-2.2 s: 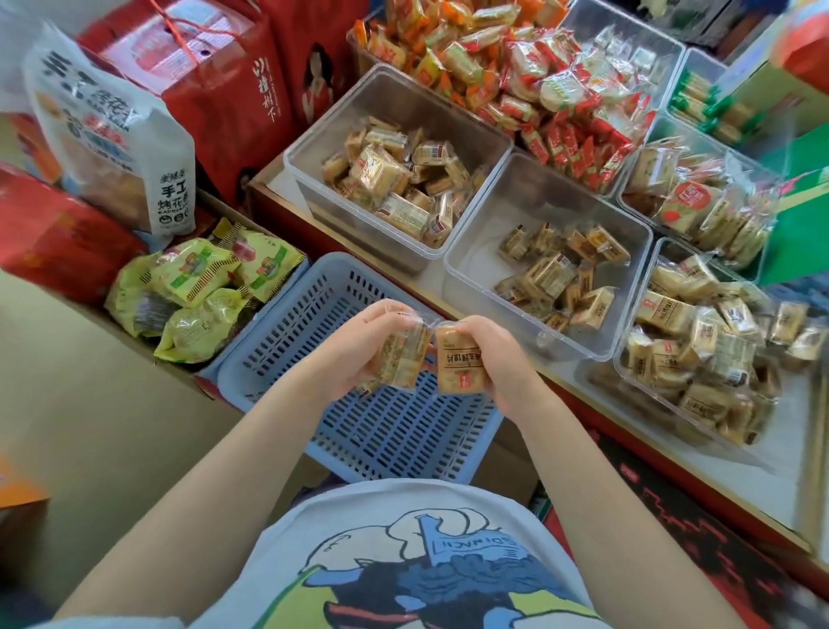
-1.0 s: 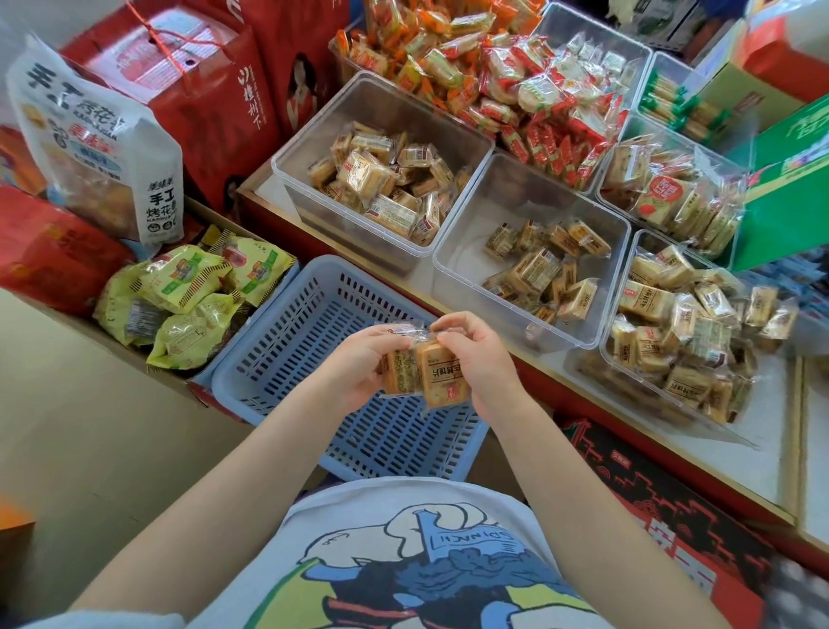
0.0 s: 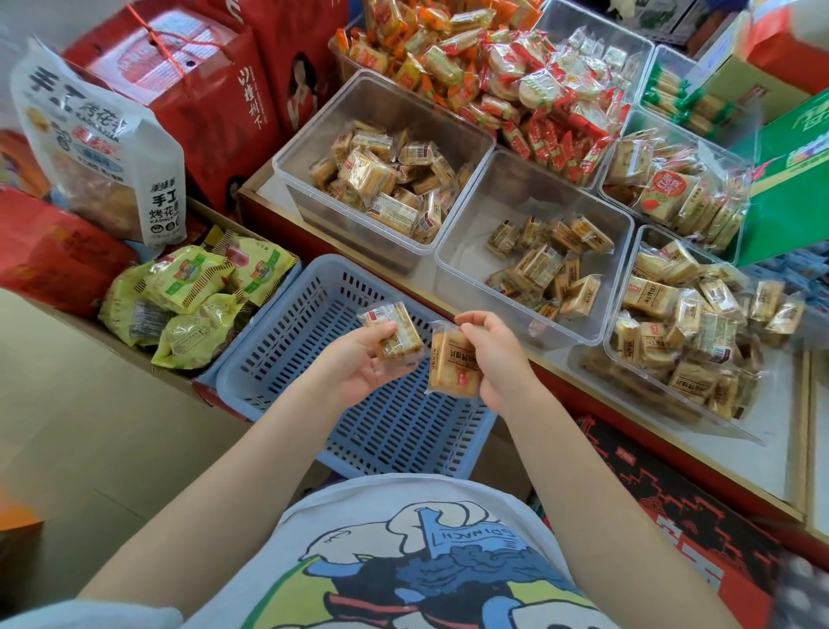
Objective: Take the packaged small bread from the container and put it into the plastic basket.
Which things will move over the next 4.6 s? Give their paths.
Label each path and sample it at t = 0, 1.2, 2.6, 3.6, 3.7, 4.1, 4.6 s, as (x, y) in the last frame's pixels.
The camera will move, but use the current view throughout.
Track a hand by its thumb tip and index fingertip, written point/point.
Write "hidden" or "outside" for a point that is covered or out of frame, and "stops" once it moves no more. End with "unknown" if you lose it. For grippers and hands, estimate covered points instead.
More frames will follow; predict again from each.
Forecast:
small bread in clear wrapper: (394, 332) (402, 309) hidden hidden hidden hidden hidden
small bread in clear wrapper: (455, 363) (417, 302) (403, 174) stops
small bread in clear wrapper: (538, 267) (538, 267) (538, 267) (520, 263) (520, 262) (522, 253) (461, 270)
left hand: (399, 332)/(399, 333) (412, 284)/(420, 294) (388, 201)/(364, 174) (494, 267)/(477, 244) (493, 267)/(477, 243) (509, 257)/(481, 229) (466, 266)/(448, 270)
right hand: (467, 329)/(455, 322) (422, 268)/(439, 258) (416, 163)/(430, 161) (515, 255)/(518, 279) (514, 253)/(516, 277) (513, 247)/(520, 257) (463, 278)/(458, 269)

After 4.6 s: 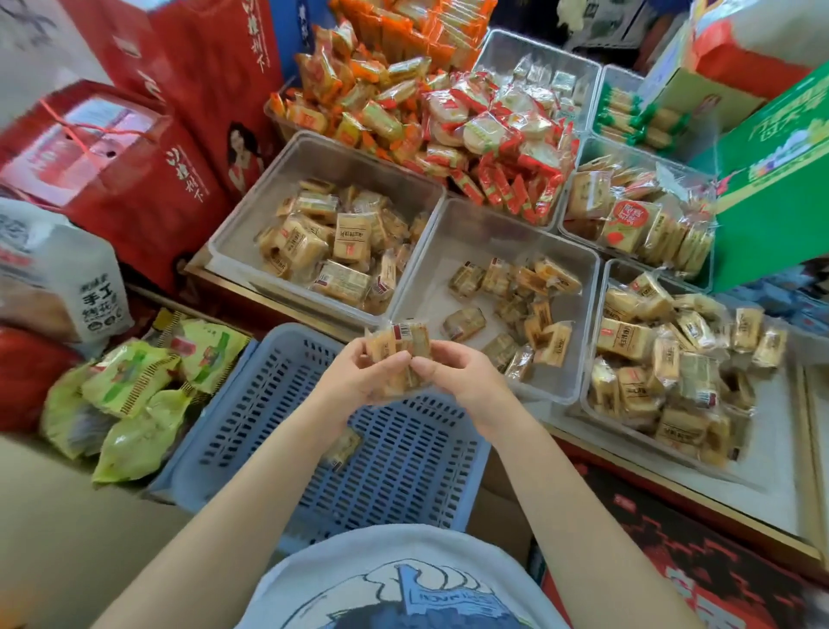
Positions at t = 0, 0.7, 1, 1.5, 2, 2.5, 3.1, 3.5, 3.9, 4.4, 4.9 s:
small bread in clear wrapper: (382, 354) (343, 463) (344, 482) (355, 484) (364, 468) (357, 483) (367, 467) (365, 465) (374, 439) (351, 408) (348, 422)
small bread in clear wrapper: (412, 350) (403, 446) (407, 469) (409, 475) (415, 464) (413, 484) (421, 470) (424, 477) (432, 446) (424, 440) (393, 429)
left hand: (411, 356)/(400, 348) (352, 421)/(366, 423) (367, 437)/(374, 449) (370, 442)/(376, 441) (372, 422)/(380, 420) (373, 431)/(376, 426) (368, 415)/(365, 415) (359, 410)/(363, 415) (375, 437)/(380, 427) (351, 415)/(353, 409) (395, 434)/(374, 402)
right hand: (412, 364)/(408, 350) (406, 405)/(388, 416) (405, 424)/(396, 433) (405, 426)/(398, 435) (407, 412)/(399, 424) (395, 420)/(394, 429) (403, 411)/(403, 419) (405, 414)/(405, 423) (435, 388)/(427, 401) (416, 417)/(413, 412) (389, 408)/(386, 391)

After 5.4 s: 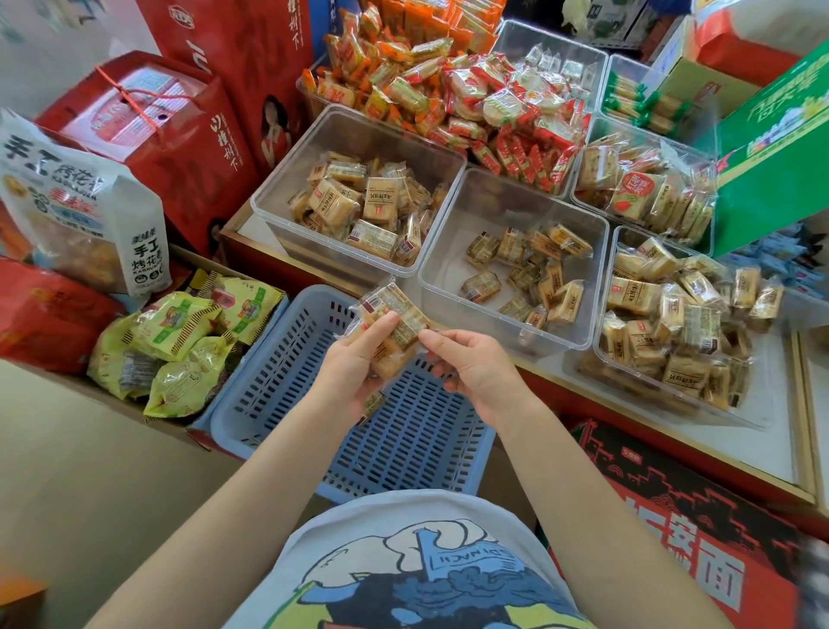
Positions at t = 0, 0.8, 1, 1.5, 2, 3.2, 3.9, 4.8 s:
small bread in clear wrapper: (380, 348) (372, 330) (372, 332) (370, 331) (381, 346) (398, 343) (396, 331) (395, 339)
small bread in clear wrapper: (395, 313) (401, 305) (400, 307) (399, 306) (391, 311) (445, 348) (458, 336) (446, 336)
left hand: (397, 319)/(401, 324) (410, 306)/(385, 318) (408, 307)/(386, 320) (412, 311)/(385, 322) (391, 316)/(394, 326) (392, 326)/(411, 331) (382, 290)/(416, 311) (405, 307)/(405, 309)
right hand: (419, 335)/(419, 345) (409, 340)/(409, 348) (407, 352)/(408, 352) (412, 348)/(410, 353) (410, 349)/(409, 357) (456, 327)/(436, 338) (479, 304)/(441, 313) (446, 304)/(442, 304)

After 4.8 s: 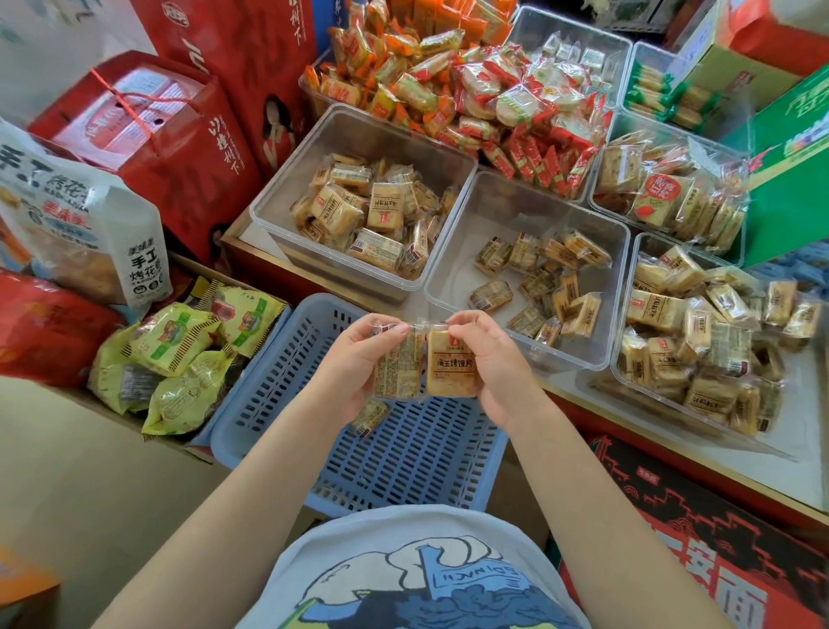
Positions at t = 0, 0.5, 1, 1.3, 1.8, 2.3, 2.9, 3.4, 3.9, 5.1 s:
small bread in clear wrapper: (398, 362) (414, 383) (424, 376) (449, 363) (450, 333) (377, 223) (337, 213) stops
small bread in clear wrapper: (452, 362) (469, 387) (491, 386) (507, 383) (493, 321) (419, 204) (354, 171) stops
small bread in clear wrapper: (491, 296) (491, 296) (491, 296) (491, 296) (491, 296) (491, 296) (491, 296) (491, 296) (473, 297) (483, 250)
small bread in clear wrapper: (494, 255) (494, 255) (494, 255) (494, 255) (494, 255) (494, 255) (494, 255) (494, 255) (494, 255) (481, 241)
left hand: (408, 331)/(409, 333) (419, 348)/(427, 348) (430, 348)/(434, 358) (457, 372)/(459, 368) (494, 367)/(458, 329) (400, 239)/(369, 211) (349, 214)/(320, 190) (467, 254)/(445, 213) (467, 269)/(441, 221) (466, 269)/(439, 225)
right hand: (452, 328)/(448, 329) (467, 349)/(471, 356) (508, 361)/(501, 361) (531, 358)/(523, 342) (510, 313)/(498, 302) (425, 204)/(436, 198) (360, 212)/(366, 183) (498, 256)/(504, 251) (465, 292)/(487, 294) (468, 235)/(501, 249)

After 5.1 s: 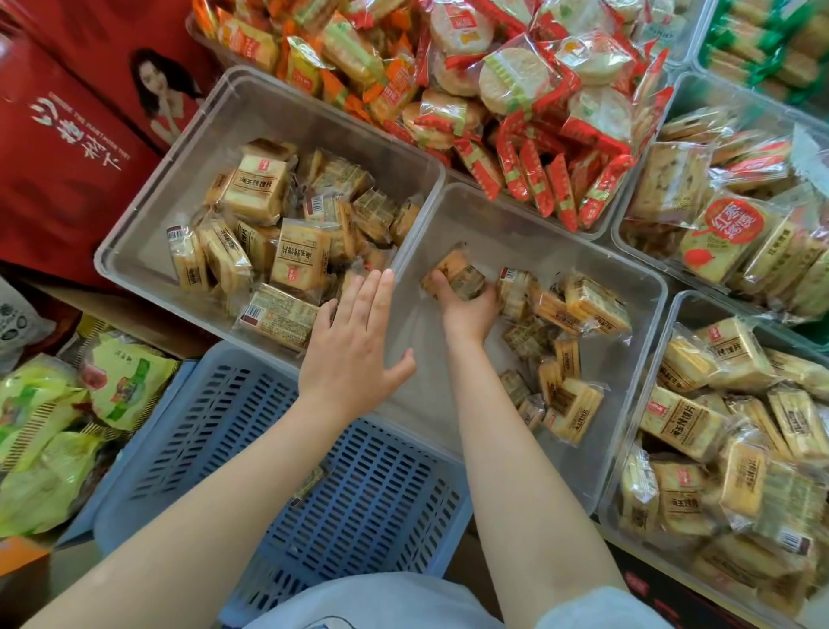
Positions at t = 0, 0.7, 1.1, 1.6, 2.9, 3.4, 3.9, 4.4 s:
small bread in clear wrapper: (456, 285) (433, 285) (414, 317) (370, 451) outside outside outside outside
small bread in clear wrapper: (456, 268) (428, 263) (417, 293) (452, 429) outside (340, 608) (342, 628) outside
left hand: (409, 346)/(378, 274) (410, 347)/(379, 274) (419, 349)/(391, 280) (375, 475)/(384, 438) outside/(372, 621) outside/(314, 582) outside/(326, 594) outside/(308, 581)
right hand: (432, 269)/(483, 279) (414, 248)/(436, 268) (391, 300)/(411, 282) (429, 414)/(437, 378) outside outside outside outside

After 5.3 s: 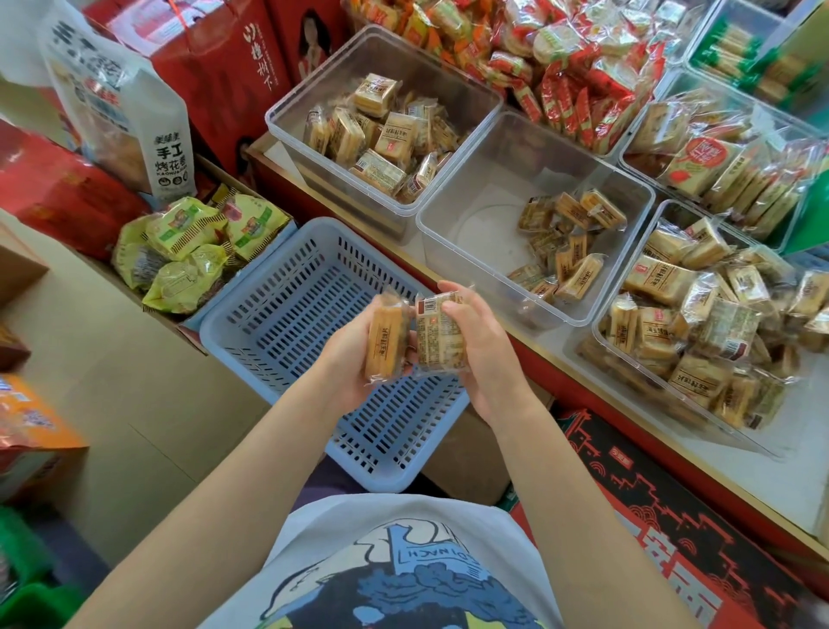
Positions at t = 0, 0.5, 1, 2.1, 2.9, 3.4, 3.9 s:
small bread in clear wrapper: (386, 340) (384, 299) (382, 213) (368, 114) (379, 118) stops
small bread in clear wrapper: (440, 333) (443, 295) (429, 215) (438, 97) (450, 101) stops
small bread in clear wrapper: (538, 214) (538, 214) (538, 214) (538, 214) (538, 214) (523, 216) (499, 192)
small bread in clear wrapper: (573, 210) (573, 210) (573, 210) (573, 210) (556, 217) (547, 222) (527, 192)
left hand: (387, 291)/(417, 326) (389, 273)/(399, 286) (395, 217)/(394, 201) (399, 155)/(380, 106) (493, 217)/(483, 176) (489, 220)/(479, 178) (499, 189)/(481, 170)
right hand: (443, 303)/(436, 288) (446, 270)/(434, 273) (410, 203)/(421, 192) (420, 123)/(445, 96) (546, 207)/(584, 182) (526, 230)/(555, 210) (494, 193)/(518, 187)

